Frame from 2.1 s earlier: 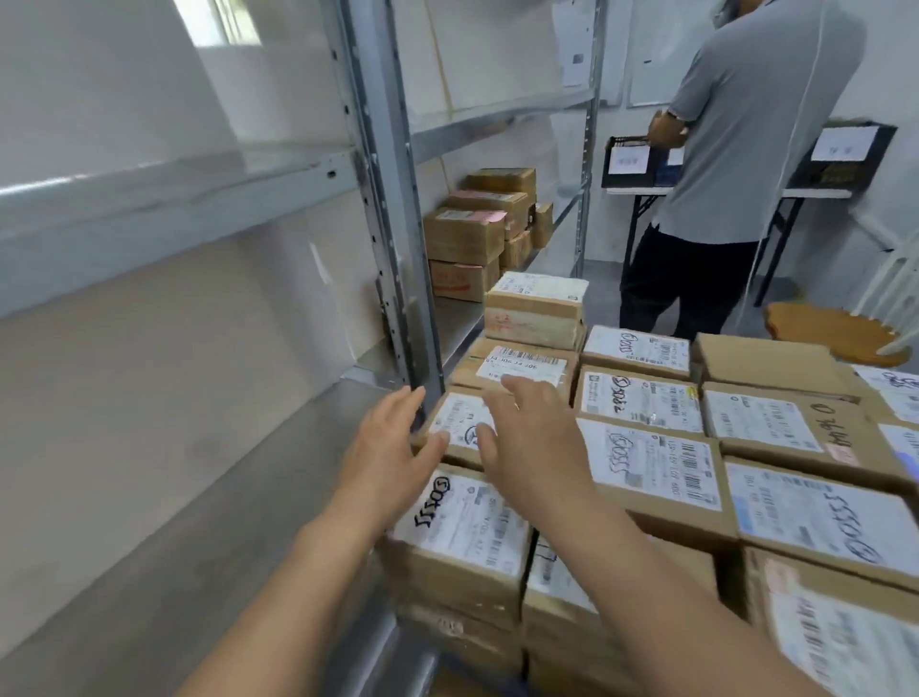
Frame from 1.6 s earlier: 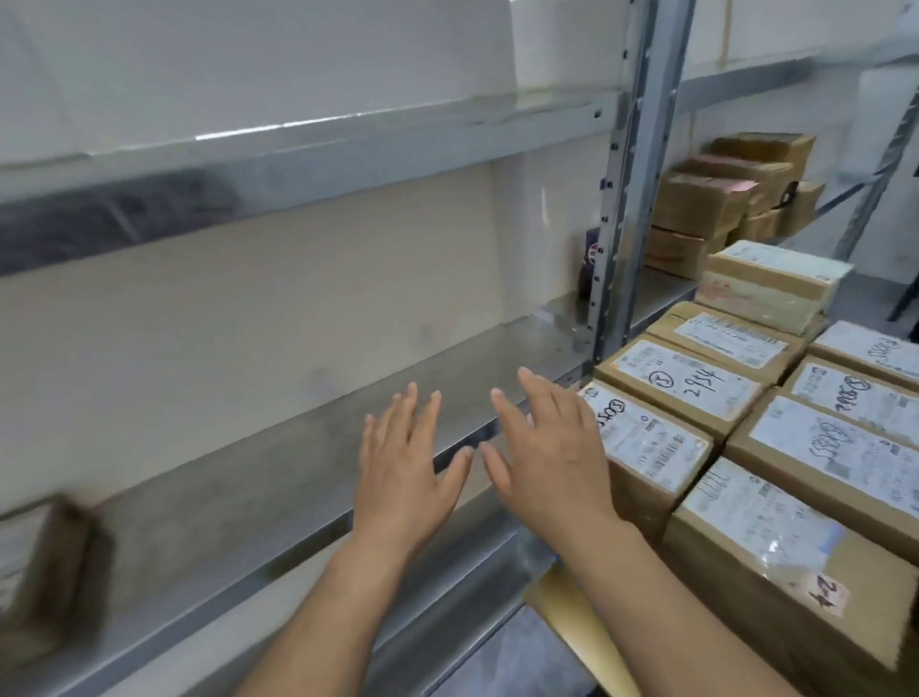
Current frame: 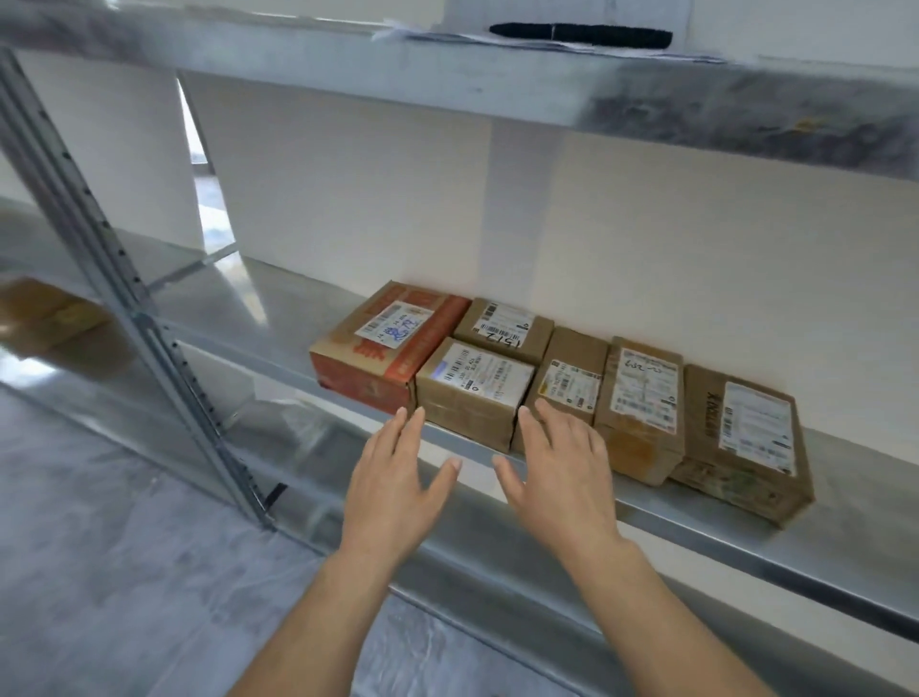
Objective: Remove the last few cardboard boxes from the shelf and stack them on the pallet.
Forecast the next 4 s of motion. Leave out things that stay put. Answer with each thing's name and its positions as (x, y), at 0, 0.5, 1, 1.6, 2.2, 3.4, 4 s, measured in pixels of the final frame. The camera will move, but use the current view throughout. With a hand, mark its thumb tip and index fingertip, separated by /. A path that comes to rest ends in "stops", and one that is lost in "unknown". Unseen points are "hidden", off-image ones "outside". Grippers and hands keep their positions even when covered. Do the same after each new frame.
cardboard box with blue-tabbed white label: (475, 388) (475, 388) (451, 383) (443, 406) (544, 442) outside hidden
left hand: (457, 449)/(415, 393) (436, 397)/(409, 355) (412, 392)/(407, 358) (402, 429)/(402, 388) (492, 469)/(499, 396) outside unknown
right hand: (504, 464)/(534, 428) (505, 418)/(535, 409) (479, 401)/(502, 401) (458, 447)/(503, 408) (560, 500)/(610, 448) unknown

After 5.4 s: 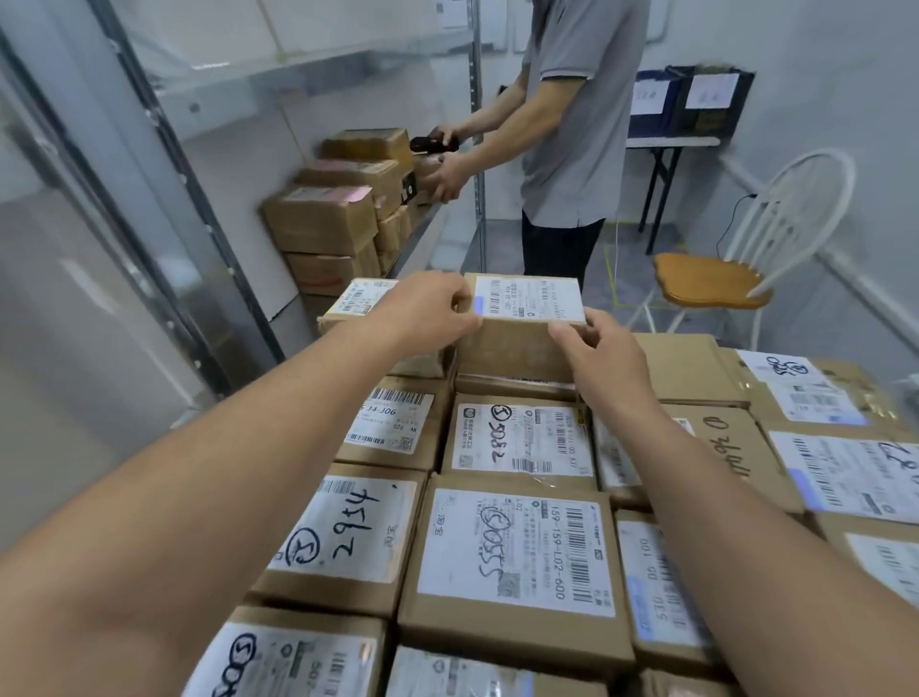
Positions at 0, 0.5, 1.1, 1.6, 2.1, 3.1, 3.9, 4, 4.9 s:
left hand: (479, 315)/(463, 316) (480, 318)/(467, 307) (437, 424)/(423, 381) (149, 664)/(68, 591) unknown
right hand: (559, 317)/(558, 309) (558, 319)/(566, 317) (468, 438)/(467, 420) (225, 621)/(246, 520) outside unknown

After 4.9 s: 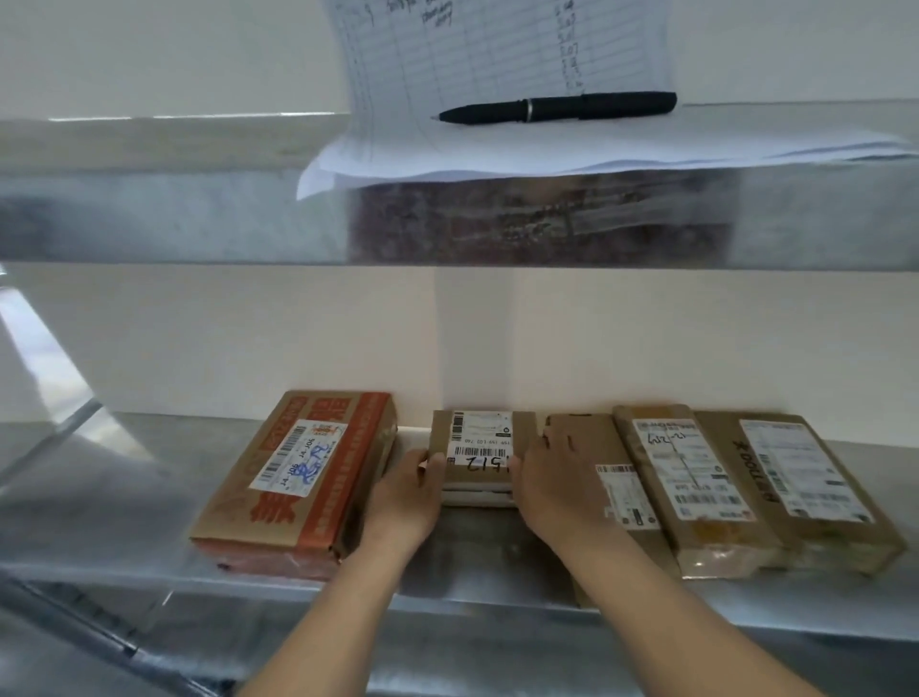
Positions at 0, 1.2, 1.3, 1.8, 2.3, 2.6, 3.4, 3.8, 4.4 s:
small cardboard box marked 1512: (482, 453) (542, 547) (610, 574) outside outside outside hidden hidden hidden
left hand: (437, 450)/(443, 454) (498, 604)/(470, 527) (551, 630)/(532, 552) outside outside outside outside unknown
right hand: (512, 448)/(528, 440) (578, 584)/(626, 467) (637, 609)/(688, 485) outside outside outside unknown

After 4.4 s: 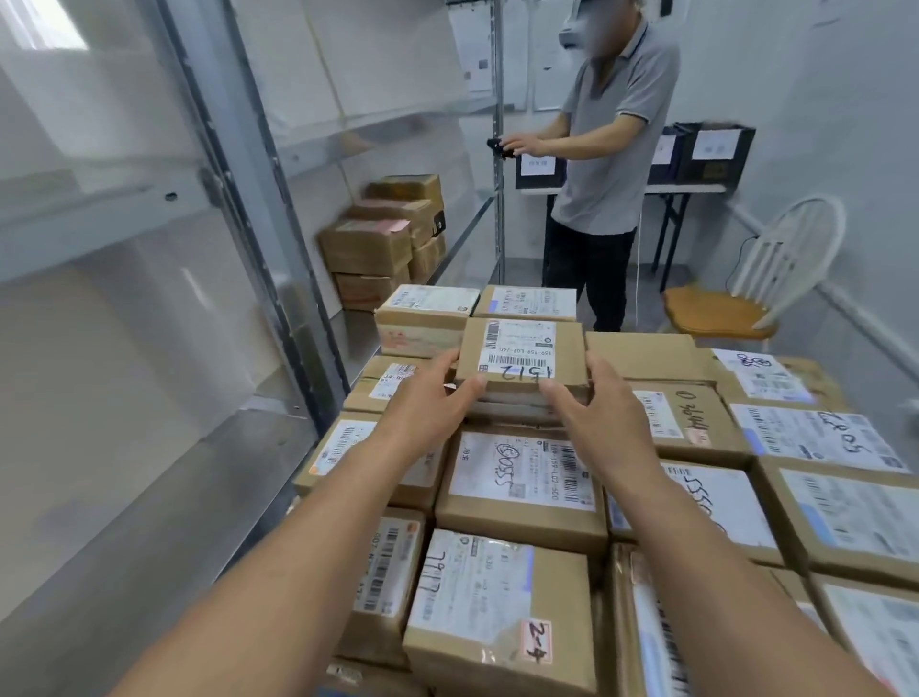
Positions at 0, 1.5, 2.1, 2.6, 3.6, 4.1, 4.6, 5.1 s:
left hand: (483, 373)/(476, 346) outside/(18, 646) outside unknown
right hand: (542, 376)/(566, 354) outside/(114, 671) outside unknown

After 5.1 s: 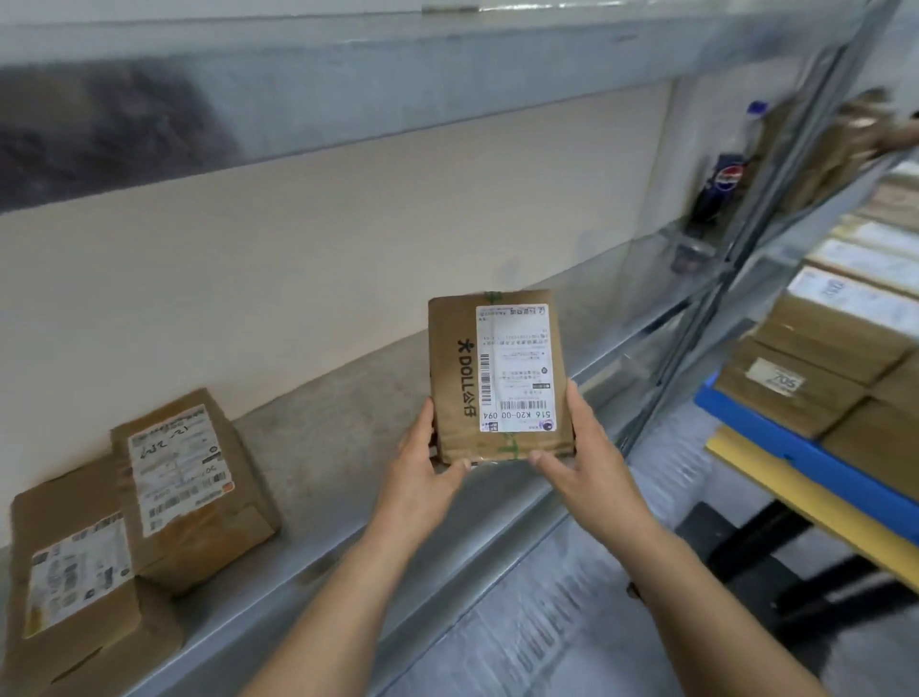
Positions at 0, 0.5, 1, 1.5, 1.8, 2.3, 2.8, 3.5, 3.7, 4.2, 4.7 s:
brown cardboard box printed DOLL: (500, 377) (603, 357) (843, 310) outside outside outside outside outside stops
left hand: (469, 460)/(441, 388) (563, 439)/(541, 355) (782, 390)/(792, 294) outside outside outside outside outside outside outside/(899, 385) (702, 397)/(660, 380)
right hand: (525, 451)/(561, 373) (625, 443)/(690, 363) (880, 409)/outside outside outside outside outside outside outside outside (757, 380)/(740, 362)

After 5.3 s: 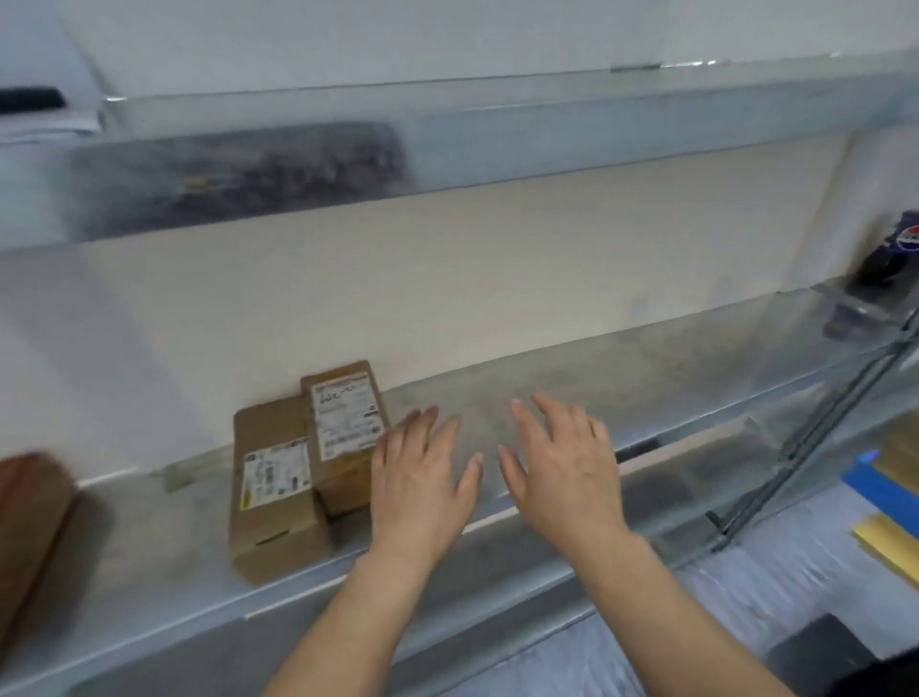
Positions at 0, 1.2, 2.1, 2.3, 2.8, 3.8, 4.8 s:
cardboard box with orange tape: (346, 431) (423, 429) (499, 411) (557, 413) (706, 417) outside outside
left hand: (475, 457)/(452, 432) (387, 455)/(380, 452) (473, 502)/(459, 427) (527, 510)/(511, 425) (682, 516)/(680, 422) outside outside
right hand: (507, 444)/(522, 417) (434, 441)/(438, 430) (491, 485)/(507, 409) (549, 492)/(591, 414) (718, 505)/(807, 448) outside outside

